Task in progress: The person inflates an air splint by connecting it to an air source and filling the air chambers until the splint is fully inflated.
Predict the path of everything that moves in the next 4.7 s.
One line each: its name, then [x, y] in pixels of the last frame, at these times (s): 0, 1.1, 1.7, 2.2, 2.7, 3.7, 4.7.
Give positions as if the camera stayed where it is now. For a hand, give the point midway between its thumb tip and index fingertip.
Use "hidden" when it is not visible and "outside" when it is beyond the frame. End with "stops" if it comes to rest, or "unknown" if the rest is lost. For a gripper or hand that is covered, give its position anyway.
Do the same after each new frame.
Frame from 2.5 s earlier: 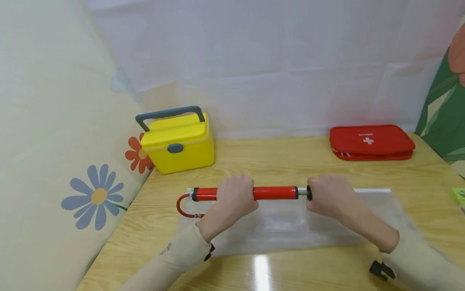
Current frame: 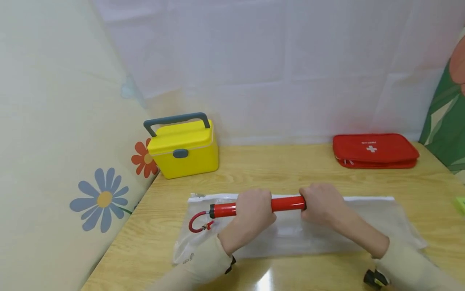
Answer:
red hand air pump: [272, 205] [269, 204] [260, 204] [270, 211] [259, 206] [253, 204] [251, 203]
left hand: [252, 208] [251, 207] [239, 207] [249, 213] [239, 210] [232, 209] [230, 208]
right hand: [290, 205] [290, 203] [311, 203] [290, 210] [316, 207] [320, 206] [319, 198]

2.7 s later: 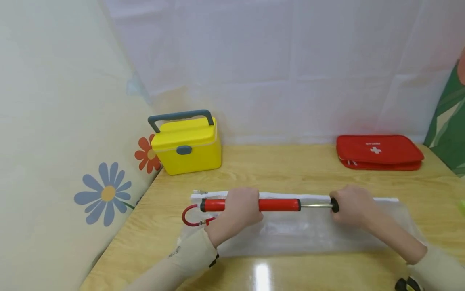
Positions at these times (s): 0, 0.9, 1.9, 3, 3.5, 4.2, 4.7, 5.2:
red hand air pump: [262, 205] [256, 202] [253, 201] [256, 198] [271, 208] [254, 199] [267, 204] [252, 197]
left hand: [241, 208] [234, 206] [232, 206] [235, 205] [251, 211] [235, 202] [248, 208] [231, 203]
right hand: [319, 207] [323, 206] [322, 198] [323, 199] [291, 209] [320, 201] [292, 205] [317, 192]

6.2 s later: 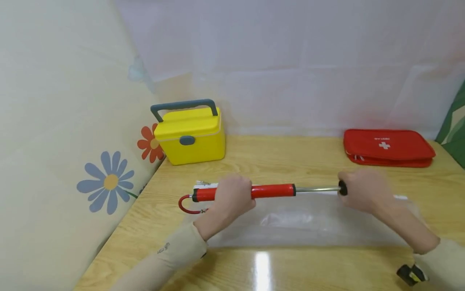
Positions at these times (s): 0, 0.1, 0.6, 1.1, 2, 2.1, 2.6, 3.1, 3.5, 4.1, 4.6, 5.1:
red hand air pump: [256, 192] [259, 194] [273, 200] [264, 189] [261, 192] [266, 195] [280, 194] [267, 188] [275, 194] [268, 194] [281, 196] [263, 195]
left hand: [235, 195] [238, 197] [255, 201] [244, 191] [240, 196] [246, 198] [262, 197] [246, 191] [255, 196] [246, 197] [260, 199] [241, 198]

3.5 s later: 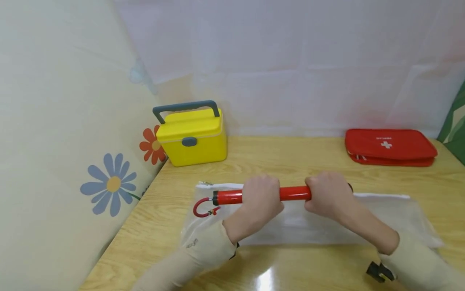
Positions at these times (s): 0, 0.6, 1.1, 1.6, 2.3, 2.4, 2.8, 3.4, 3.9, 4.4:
red hand air pump: [279, 194] [272, 195] [285, 196] [267, 196] [263, 189] [262, 190] [280, 197] [264, 192] [278, 204] [265, 197]
left hand: [259, 196] [250, 198] [264, 200] [245, 199] [244, 196] [243, 196] [260, 200] [241, 196] [259, 206] [245, 202]
right hand: [297, 194] [327, 191] [302, 197] [327, 193] unknown

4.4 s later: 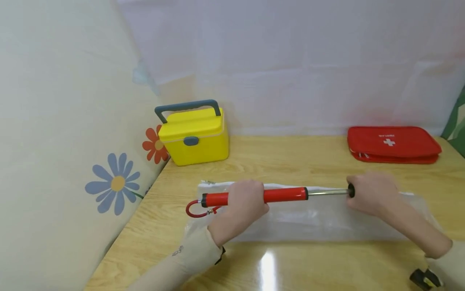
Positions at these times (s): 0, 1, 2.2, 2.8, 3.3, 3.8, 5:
red hand air pump: [266, 196] [262, 188] [276, 190] [258, 188] [274, 197] [264, 193] [275, 199]
left hand: [247, 200] [242, 194] [255, 192] [238, 194] [255, 200] [243, 195] [254, 201]
right hand: [337, 193] [334, 185] [322, 193] unknown

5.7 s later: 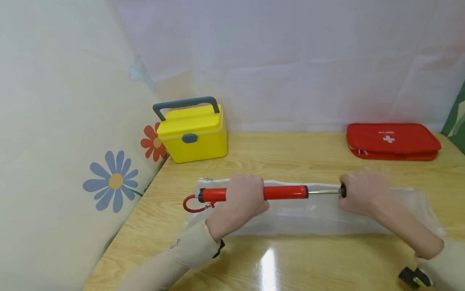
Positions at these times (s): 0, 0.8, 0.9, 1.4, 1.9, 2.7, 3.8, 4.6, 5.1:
red hand air pump: [266, 192] [261, 189] [264, 192] [287, 205] [267, 196] [264, 190] [270, 192] [265, 191] [283, 199]
left hand: [245, 198] [242, 196] [242, 197] [267, 207] [245, 201] [243, 197] [247, 196] [244, 196] [264, 203]

